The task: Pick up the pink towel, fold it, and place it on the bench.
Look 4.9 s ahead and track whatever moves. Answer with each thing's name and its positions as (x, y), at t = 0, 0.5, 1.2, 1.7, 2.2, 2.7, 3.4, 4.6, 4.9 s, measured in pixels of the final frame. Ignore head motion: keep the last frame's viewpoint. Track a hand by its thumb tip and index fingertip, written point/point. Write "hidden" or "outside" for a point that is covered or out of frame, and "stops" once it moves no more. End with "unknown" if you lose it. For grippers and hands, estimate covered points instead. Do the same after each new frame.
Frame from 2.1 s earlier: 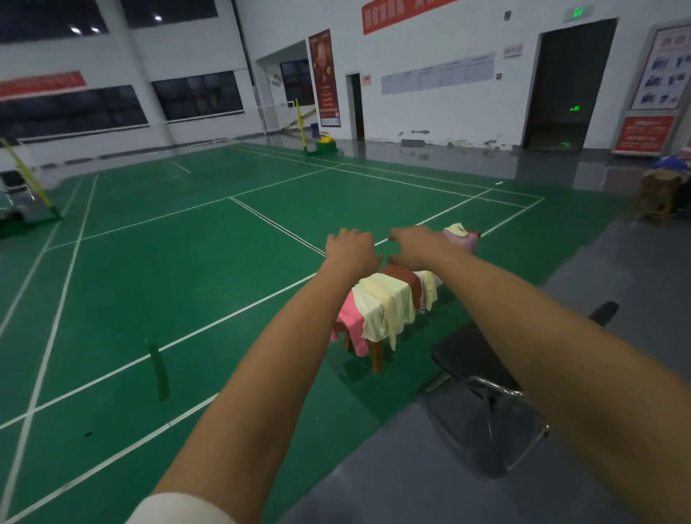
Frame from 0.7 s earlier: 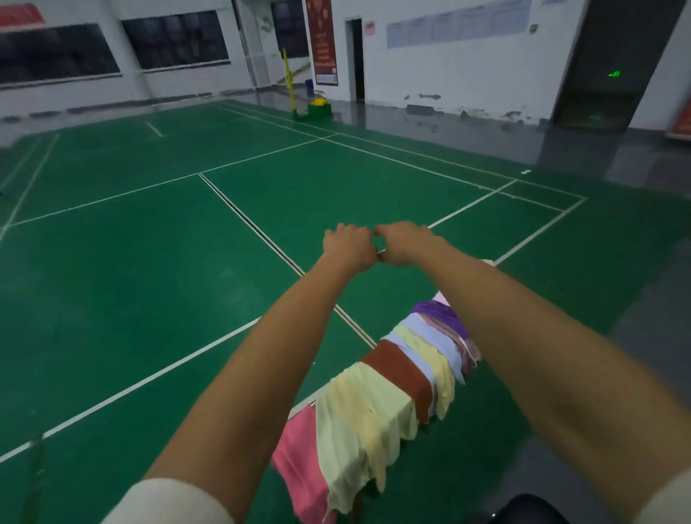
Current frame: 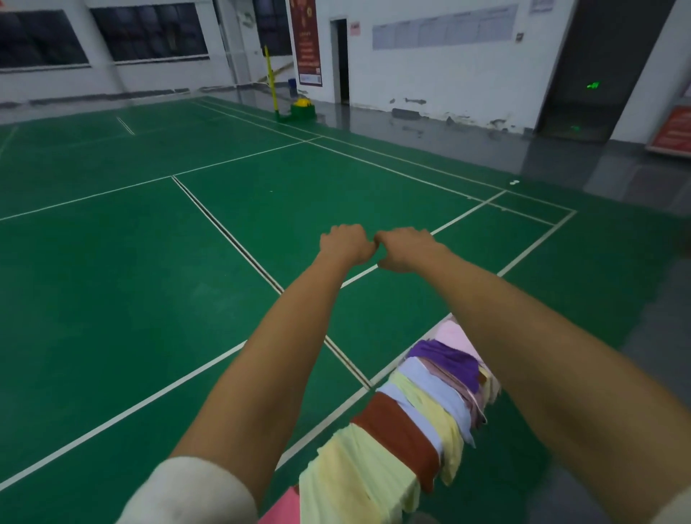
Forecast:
pink towel: (284, 510) (284, 510) (284, 510) (284, 510) (284, 510) outside outside (277, 454) (284, 426)
left hand: (374, 242)/(353, 244) (366, 240)/(356, 243) (327, 339)/(313, 344) (380, 427)/(363, 430) (365, 500)/(360, 501) outside outside (300, 453)/(331, 447) (297, 433)/(295, 439)
right hand: (383, 261)/(380, 245) (369, 240)/(366, 230) (333, 346)/(327, 335) (385, 427)/(373, 406) (387, 486)/(377, 473) outside outside (324, 458)/(325, 472) (340, 410)/(347, 408)

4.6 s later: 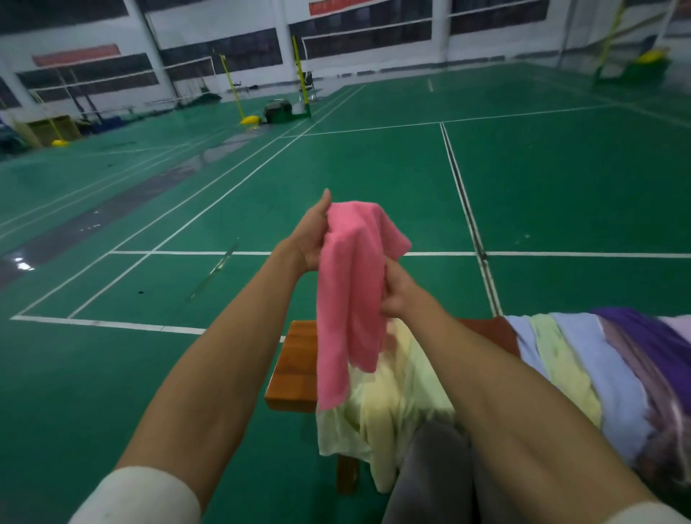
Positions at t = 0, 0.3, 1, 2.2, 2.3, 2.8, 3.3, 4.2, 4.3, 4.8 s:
pink towel: (354, 286) (385, 276) (430, 254) (478, 263) (475, 255) (484, 250) (478, 260) (465, 248) stops
left hand: (331, 195)/(366, 222) (357, 223)/(355, 232) (363, 200)/(350, 205) (388, 197)/(390, 177) (385, 195)/(392, 178) (379, 198)/(392, 192) (380, 193)/(377, 193) (364, 182)/(363, 191) (360, 179)/(360, 185) (374, 184)/(361, 193)
right hand: (363, 251)/(356, 264) (408, 219)/(416, 218) (510, 192)/(513, 168) (544, 192)/(536, 168) (564, 189)/(555, 163) (578, 189)/(557, 168) (580, 179)/(569, 173) (563, 177)/(550, 175) (565, 179)/(547, 179) (561, 190)/(563, 184)

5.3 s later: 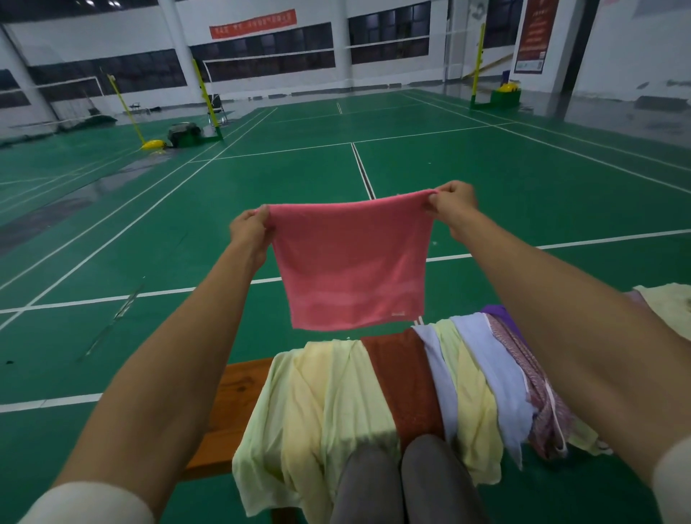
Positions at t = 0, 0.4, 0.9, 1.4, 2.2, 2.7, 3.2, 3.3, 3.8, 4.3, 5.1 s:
pink towel: (352, 263) (356, 292) (369, 402) (370, 388) (367, 374) (369, 379) (374, 370) (374, 370) (378, 373) (381, 370) (395, 368)
left hand: (269, 212)/(269, 214) (271, 255)/(272, 260) (299, 421)/(295, 416) (299, 354)/(297, 360) (294, 342)/(293, 348) (303, 349)/(300, 353) (307, 359)/(297, 367) (300, 355)/(294, 366) (301, 374)/(295, 381) (321, 360)/(321, 365) (345, 338)/(340, 344)
right hand: (431, 206)/(432, 197) (444, 253)/(439, 250) (470, 396)/(464, 396) (446, 352)/(448, 353) (425, 325)/(429, 331) (418, 332)/(423, 333) (323, 377)/(329, 374) (296, 395)/(304, 383) (309, 390)/(307, 379) (302, 398)/(307, 383) (348, 368)/(351, 379)

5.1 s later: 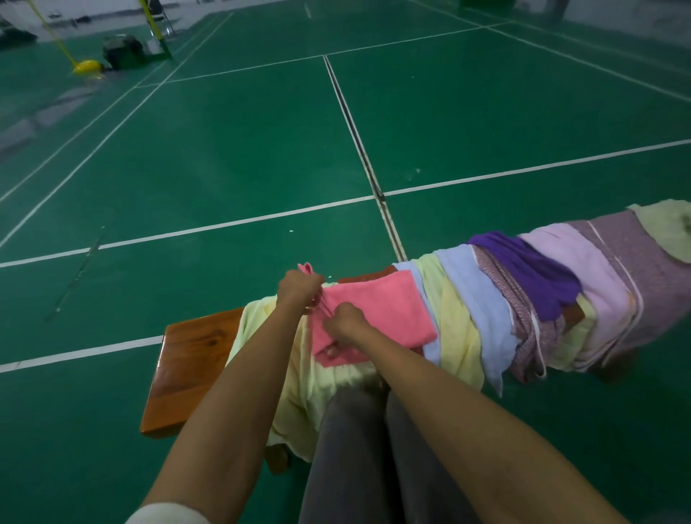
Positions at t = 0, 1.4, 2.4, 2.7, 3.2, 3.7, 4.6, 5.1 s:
pink towel: (376, 311) (388, 319) (396, 318) (386, 315) (379, 309) (302, 326) (189, 351) (206, 349)
left hand: (320, 283)/(315, 289) (382, 294)/(383, 302) (400, 275)/(391, 279) (364, 304)/(342, 302) (372, 288)/(356, 296) (289, 310)/(293, 311) (176, 343)/(153, 332) (200, 348)/(198, 322)
right hand: (324, 315)/(328, 327) (410, 333)/(412, 341) (417, 307)/(430, 313) (402, 303)/(414, 305) (395, 297)/(403, 290) (320, 307)/(315, 295) (224, 364)/(227, 342) (197, 369)/(214, 331)

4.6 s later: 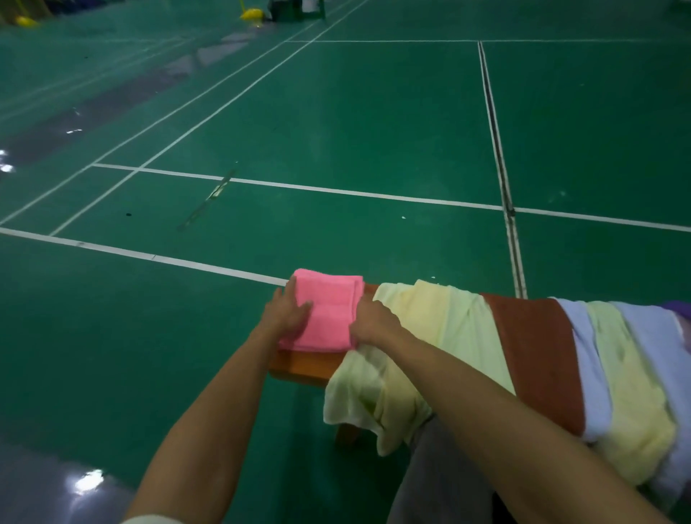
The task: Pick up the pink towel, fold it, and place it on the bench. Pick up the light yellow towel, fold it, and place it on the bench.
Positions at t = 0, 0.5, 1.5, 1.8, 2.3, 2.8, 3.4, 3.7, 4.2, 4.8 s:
pink towel: (324, 311) (341, 321) stops
light yellow towel: (356, 378) (356, 378) (384, 361) (392, 357) (471, 292) (532, 265) (570, 285) (575, 287) (564, 266) (575, 283)
left hand: (313, 298)/(292, 279) (337, 312)/(335, 285) (383, 333)/(379, 335) (388, 280)/(379, 286) (452, 157)/(449, 173) (515, 120)/(511, 70) (470, 162)/(465, 164) (457, 150)/(442, 163) (439, 152)/(430, 155) (439, 181)/(443, 171)
right hand: (356, 338)/(361, 316) (326, 331)/(346, 299) (422, 346)/(417, 335) (453, 353)/(453, 335) (480, 283)/(461, 295) (508, 225)/(480, 248) (679, 170)/(626, 194) outside/(689, 168) outside outside

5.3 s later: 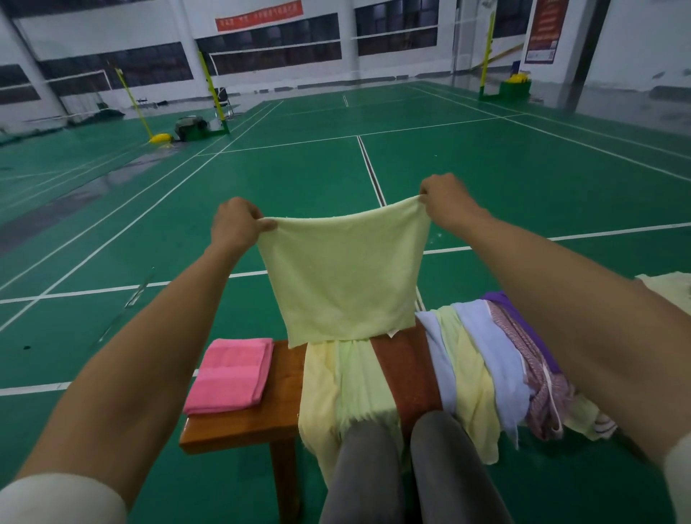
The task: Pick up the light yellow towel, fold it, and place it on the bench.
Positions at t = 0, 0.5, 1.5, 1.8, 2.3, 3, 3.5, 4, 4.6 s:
light yellow towel: (345, 276) (331, 269) (326, 278) (333, 269) (339, 277) (336, 252) (345, 362) (355, 373) (351, 351)
left hand: (274, 222)/(261, 228) (255, 196)/(247, 209) (240, 244)/(232, 243) (241, 233)/(238, 228) (245, 235)/(243, 234) (245, 223)/(244, 222) (266, 358)/(267, 361) (281, 352)/(279, 354) (280, 320)/(278, 324)
right hand: (433, 197)/(427, 203) (418, 213)/(409, 200) (397, 191)/(398, 198) (405, 188)/(406, 188) (406, 185)/(404, 187) (400, 178)/(403, 181) (440, 330)/(425, 338) (436, 358)/(433, 359) (409, 302)/(412, 309)

